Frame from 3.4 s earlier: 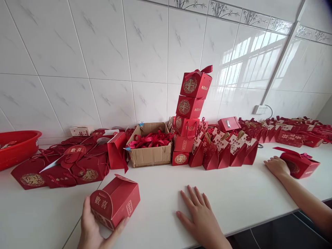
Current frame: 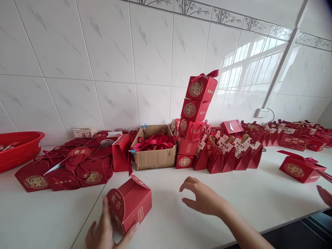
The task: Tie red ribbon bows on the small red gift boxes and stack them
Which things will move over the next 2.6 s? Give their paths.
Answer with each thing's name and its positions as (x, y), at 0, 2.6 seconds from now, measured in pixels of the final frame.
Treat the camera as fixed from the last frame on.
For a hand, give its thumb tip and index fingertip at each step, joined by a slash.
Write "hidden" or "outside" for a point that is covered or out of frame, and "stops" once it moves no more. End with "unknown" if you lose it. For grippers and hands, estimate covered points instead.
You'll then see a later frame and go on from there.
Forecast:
small red gift box with rounded handle flaps: (130, 203) (153, 193)

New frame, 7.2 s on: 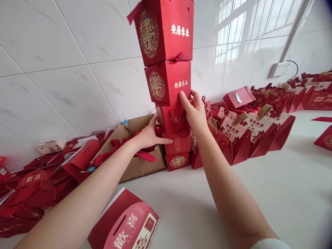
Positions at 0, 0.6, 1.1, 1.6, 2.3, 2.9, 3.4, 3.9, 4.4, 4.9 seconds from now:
stack of red gift boxes: (169, 82) (164, 82) (162, 83) stops
left hand: (173, 141)/(165, 114) (170, 141)/(163, 119) (167, 142)/(158, 120) (170, 134)/(155, 108) (170, 137)/(166, 114) (171, 137)/(167, 116) (170, 131)/(165, 112) (159, 104)/(137, 91) (159, 104)/(157, 94) (160, 103)/(156, 97)
right hand: (184, 93)/(182, 90) (180, 94)/(177, 89) (178, 92)/(175, 89) (178, 93)/(177, 90) (172, 93)/(175, 87) (171, 94)/(175, 90) (172, 93)/(175, 92) (171, 94)/(175, 94) (169, 95)/(178, 95) (166, 96)/(178, 99)

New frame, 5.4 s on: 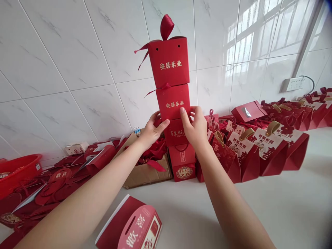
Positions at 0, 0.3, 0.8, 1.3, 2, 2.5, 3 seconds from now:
left hand: (168, 119)/(167, 111) (168, 117)/(164, 109) (162, 111)/(160, 105) (165, 85)/(161, 82) (165, 83)/(163, 85) (128, 82)/(125, 78) unknown
right hand: (182, 109)/(185, 111) (188, 106)/(187, 109) (195, 104)/(193, 100) (191, 66)/(179, 71) (199, 68)/(196, 65) (185, 213)/(182, 179) (218, 243)/(209, 238)

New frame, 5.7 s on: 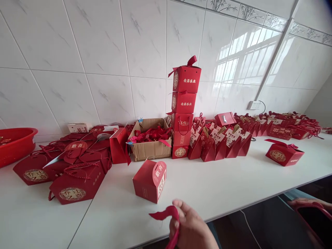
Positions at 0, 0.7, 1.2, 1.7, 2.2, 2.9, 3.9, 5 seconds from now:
small red gift box with rounded handle flaps: (150, 180) (150, 180) (150, 180) (150, 180) (150, 180) (156, 182) (160, 190) (160, 192)
long red ribbon: (174, 221) (188, 215) (192, 207) (220, 212) (275, 230) (182, 214) (181, 213) (180, 208)
right hand: (180, 213)/(175, 202) (204, 188)/(203, 177) (217, 178)/(219, 170) (251, 178)/(250, 167) (274, 190)/(273, 181) (176, 180)/(171, 176) (179, 185)/(171, 182) (178, 182)/(171, 181)

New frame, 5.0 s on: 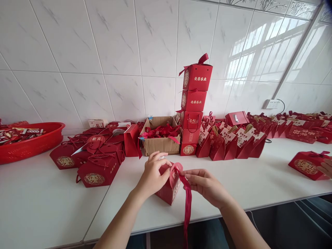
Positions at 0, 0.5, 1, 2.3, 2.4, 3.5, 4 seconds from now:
small red gift box with rounded handle flaps: (169, 183) (166, 181) (166, 181) (162, 187) stops
long red ribbon: (188, 197) (178, 194) (184, 174) (178, 193) stops
left hand: (170, 167)/(171, 170) (162, 151)/(163, 154) (157, 166)/(154, 165) (150, 165)/(146, 163) stops
right hand: (186, 175)/(179, 173) (176, 162)/(175, 159) (217, 111)/(213, 114) (164, 169)/(167, 174) stops

